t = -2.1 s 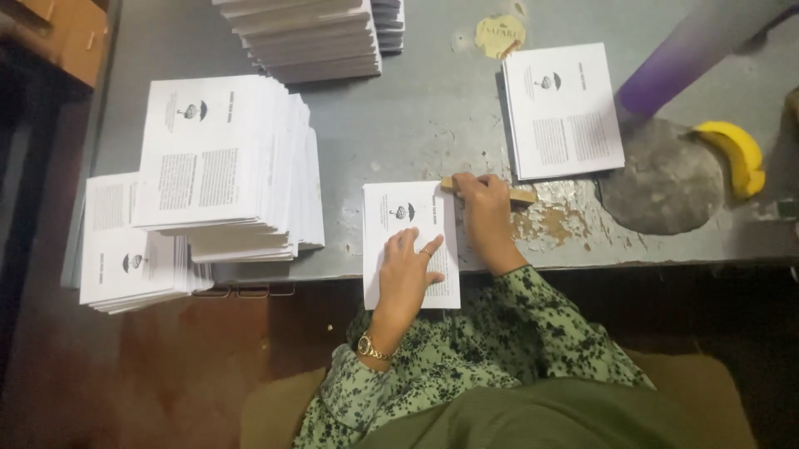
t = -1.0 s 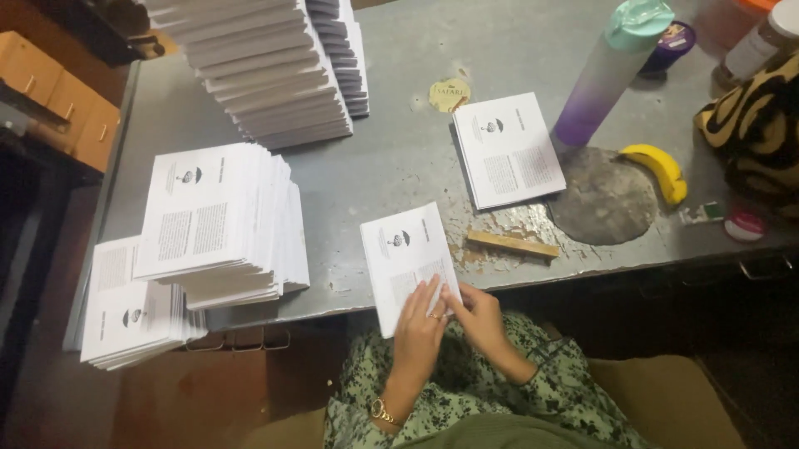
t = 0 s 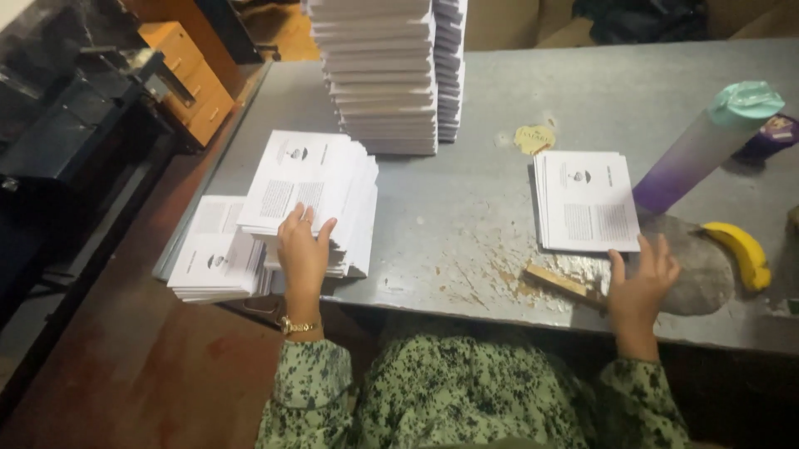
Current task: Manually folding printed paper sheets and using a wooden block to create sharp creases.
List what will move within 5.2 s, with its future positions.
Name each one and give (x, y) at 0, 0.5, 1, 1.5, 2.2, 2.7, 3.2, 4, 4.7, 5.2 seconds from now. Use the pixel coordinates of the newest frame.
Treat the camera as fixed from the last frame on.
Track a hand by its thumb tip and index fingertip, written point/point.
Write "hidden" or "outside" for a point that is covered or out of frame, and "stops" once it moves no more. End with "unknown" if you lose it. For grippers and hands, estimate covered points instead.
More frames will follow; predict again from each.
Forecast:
folded printed paper sheet: (292, 180) (295, 183) (417, 257) (452, 303) (448, 307) (451, 304) (477, 316) (480, 435) (487, 425) (484, 427)
left hand: (333, 221)/(308, 210) (321, 217)/(313, 207) (419, 319)/(429, 300) (404, 320)/(397, 312) (411, 314)/(423, 320) (404, 307)/(424, 309) (427, 334)/(392, 300) (427, 424)/(439, 415) outside/(433, 445) (420, 448)/(403, 440)
right hand: (614, 256)/(639, 237) (576, 299)/(577, 283) (492, 319)/(474, 311) (488, 336)/(495, 315) (466, 376)/(477, 331) (491, 354)/(485, 338) (532, 343)/(512, 354) outside/(503, 426) outside/(505, 432) outside/(534, 439)

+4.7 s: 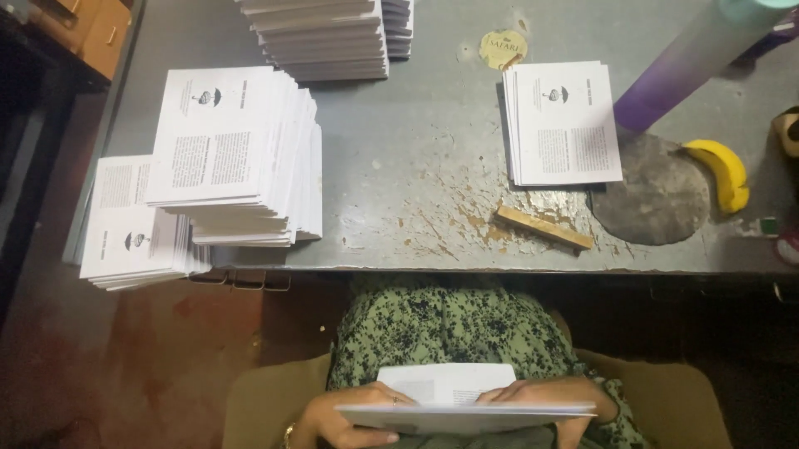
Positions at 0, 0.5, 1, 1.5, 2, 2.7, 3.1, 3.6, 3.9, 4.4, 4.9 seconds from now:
folded printed paper sheet: (459, 404) (456, 398) (450, 390) (450, 367) (437, 311) (444, 299) (437, 306) (468, 213) (459, 217) (412, 222) (410, 263)
left hand: (394, 434)/(405, 420) (389, 435)/(372, 423) (366, 431)/(361, 403) (368, 424)/(371, 412) (393, 358)/(384, 341) (392, 334)/(386, 315) (358, 298)/(354, 287) (393, 235)/(378, 209) (439, 258)/(431, 223) (392, 235)/(402, 238) (386, 261)/(382, 261)
right hand: outside/(478, 403) (564, 448)/(507, 387) (559, 444)/(527, 424) (552, 433)/(521, 425) (511, 334)/(499, 330) (499, 331)/(495, 307) (504, 308)/(485, 289) (494, 252)/(509, 235) (477, 249)/(507, 234) (445, 262)/(428, 244) (464, 297)/(466, 282)

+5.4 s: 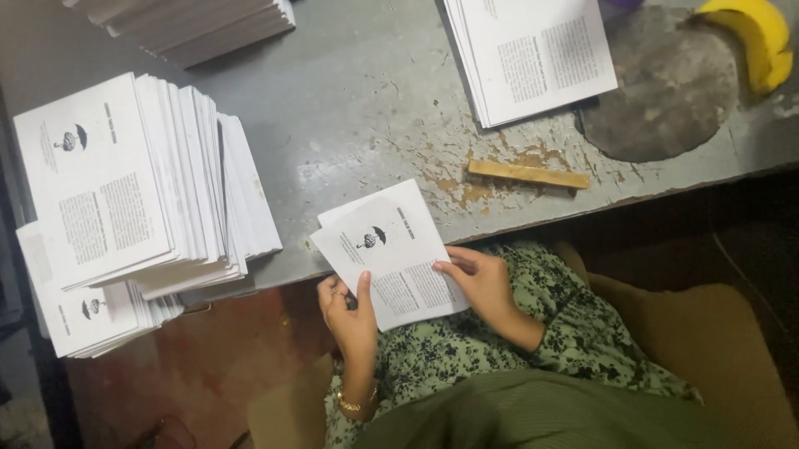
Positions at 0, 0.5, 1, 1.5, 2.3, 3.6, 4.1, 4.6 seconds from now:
folded printed paper sheet: (391, 256) (392, 272) (397, 280) (396, 283) (396, 286) (399, 290) (402, 294) (402, 298)
left hand: (369, 273)/(361, 279) (367, 298)/(369, 289) (368, 303)/(371, 298) (368, 307)/(376, 308) (369, 309)/(374, 326) (373, 316)/(371, 310) (373, 317)/(364, 304) (375, 318)/(364, 304)
right hand: (432, 265)/(440, 245) (448, 279)/(445, 249) (448, 285)/(448, 259) (452, 283)/(448, 264) (445, 291)/(449, 269) (448, 292)/(451, 274) (454, 299)/(455, 283) (456, 301)/(456, 288)

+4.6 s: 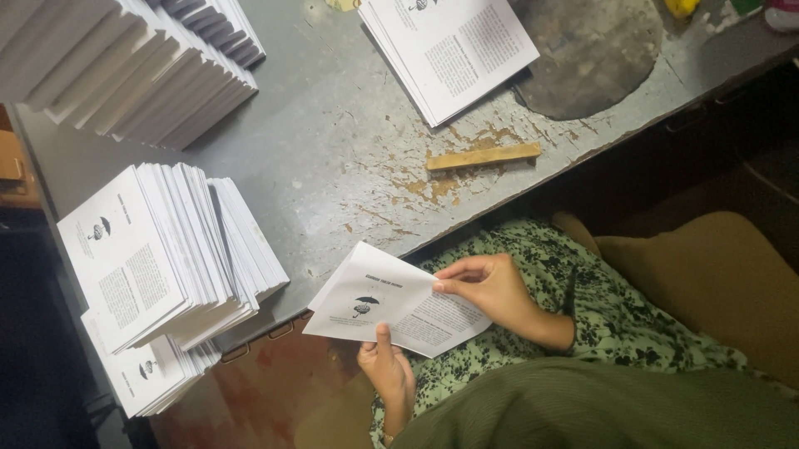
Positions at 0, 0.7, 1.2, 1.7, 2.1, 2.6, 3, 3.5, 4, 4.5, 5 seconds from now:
folded printed paper sheet: (397, 301) (397, 301) (398, 302) (397, 300) (390, 296) (380, 291) (355, 232) (354, 209) (340, 196) stops
left hand: (383, 326)/(373, 315) (385, 323)/(379, 315) (386, 324)/(381, 316) (385, 327)/(383, 331) (377, 321)/(374, 320) (374, 310)/(366, 319) (322, 247)/(316, 244) (323, 231)/(308, 223) (313, 223)/(275, 211) (313, 214)/(317, 210) (357, 195)/(346, 188)
right hand: (436, 289)/(434, 277) (436, 290)/(434, 277) (436, 291)/(435, 279) (441, 281)/(437, 275) (437, 279)/(431, 270) (433, 270)/(431, 261) (399, 214)/(399, 204) (396, 185)/(395, 179) (386, 169)/(386, 161) (392, 166)/(392, 159) (393, 168)/(392, 162)

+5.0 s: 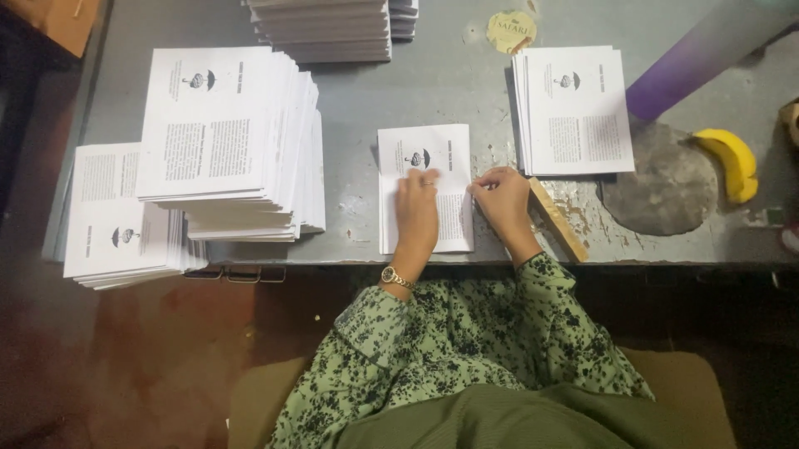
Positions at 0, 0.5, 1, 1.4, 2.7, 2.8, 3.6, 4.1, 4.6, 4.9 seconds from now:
wooden block: (558, 220) (558, 220) (558, 220) (540, 200) (501, 181) (490, 178) (503, 210) (528, 211) (498, 200) (493, 159)
folded printed paper sheet: (426, 188) (426, 188) (427, 186) (424, 185) (428, 187) (428, 188) (426, 187) (423, 195) (421, 209) (419, 209)
left hand: (441, 192)/(436, 181) (440, 196)/(463, 189) (437, 195)/(462, 189) (439, 194)/(462, 188) (438, 198)/(450, 169) (432, 199)/(446, 162) (462, 202)/(453, 177) (460, 223)/(451, 188) (454, 238)/(442, 193) (453, 239)/(442, 194)
right hand: (476, 188)/(477, 184) (481, 182)/(481, 181) (472, 182)/(472, 186) (526, 202)/(546, 181) (480, 186)/(467, 180) (470, 184)/(457, 181) (482, 221)/(468, 219) (512, 217)/(489, 214) (477, 197)/(460, 185) (473, 155)/(457, 146)

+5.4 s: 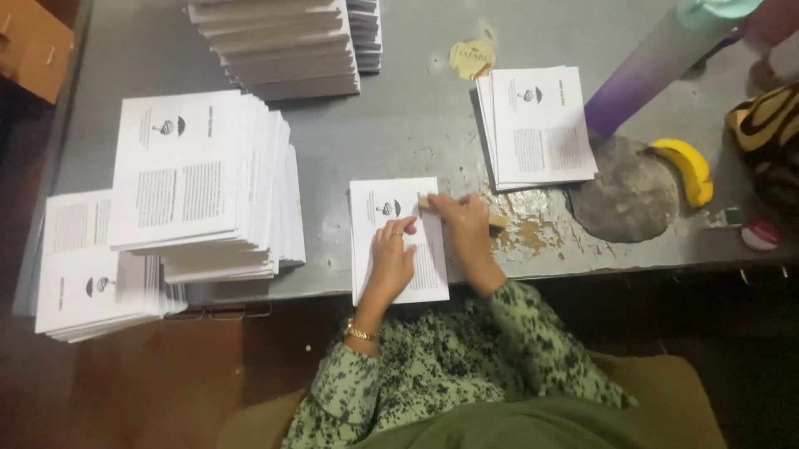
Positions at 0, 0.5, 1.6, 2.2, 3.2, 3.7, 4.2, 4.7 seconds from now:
wooden block: (462, 213) (504, 284) (543, 257) stops
folded printed paper sheet: (398, 241) (401, 239) (558, 126) (557, 139) stops
folded printed paper sheet: (177, 167) (177, 167) (177, 167) (175, 165) (438, 258) (408, 293) stops
left hand: (414, 249)/(416, 218) (433, 269)/(425, 225) (272, 264)/(263, 251) (233, 213)/(208, 204) (456, 338)/(453, 326) (373, 313)/(388, 304) (359, 309)/(390, 299) (370, 309)/(400, 301)
right hand: (432, 198)/(442, 205) (482, 280)/(460, 280) (590, 157)/(602, 142) (568, 225)/(570, 208) (443, 299)/(434, 282) (448, 310)/(457, 268) (446, 348)/(446, 301) (439, 369)/(441, 306)

